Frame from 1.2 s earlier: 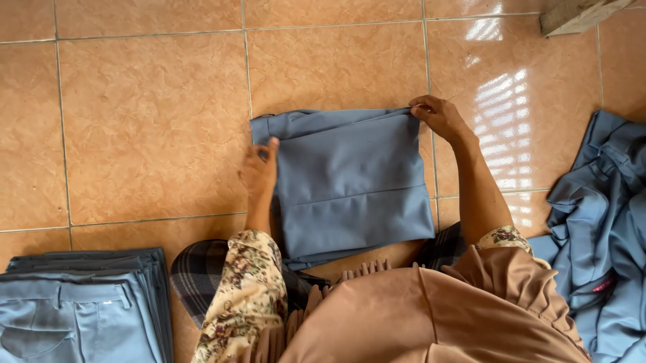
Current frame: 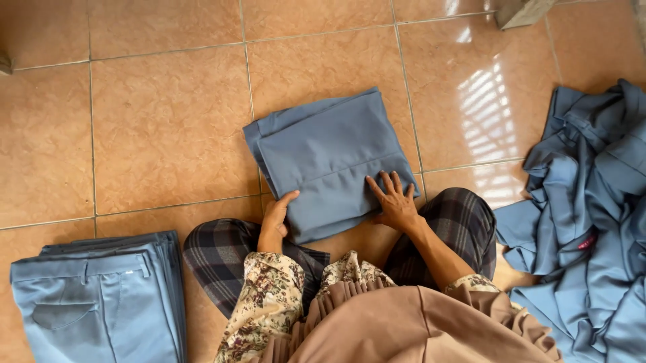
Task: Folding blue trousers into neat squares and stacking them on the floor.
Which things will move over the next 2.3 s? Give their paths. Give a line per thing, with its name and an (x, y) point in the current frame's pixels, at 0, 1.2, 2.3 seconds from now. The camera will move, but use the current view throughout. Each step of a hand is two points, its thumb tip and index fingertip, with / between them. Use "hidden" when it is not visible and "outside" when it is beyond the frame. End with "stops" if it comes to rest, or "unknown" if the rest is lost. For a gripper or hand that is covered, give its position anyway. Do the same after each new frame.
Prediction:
folded blue trousers: (331, 163) (350, 125) (352, 125)
left hand: (300, 191)/(287, 197) (284, 162)/(279, 159) (291, 176)/(287, 182)
right hand: (375, 222)/(369, 177) (388, 176)/(404, 161) (403, 183)/(408, 184)

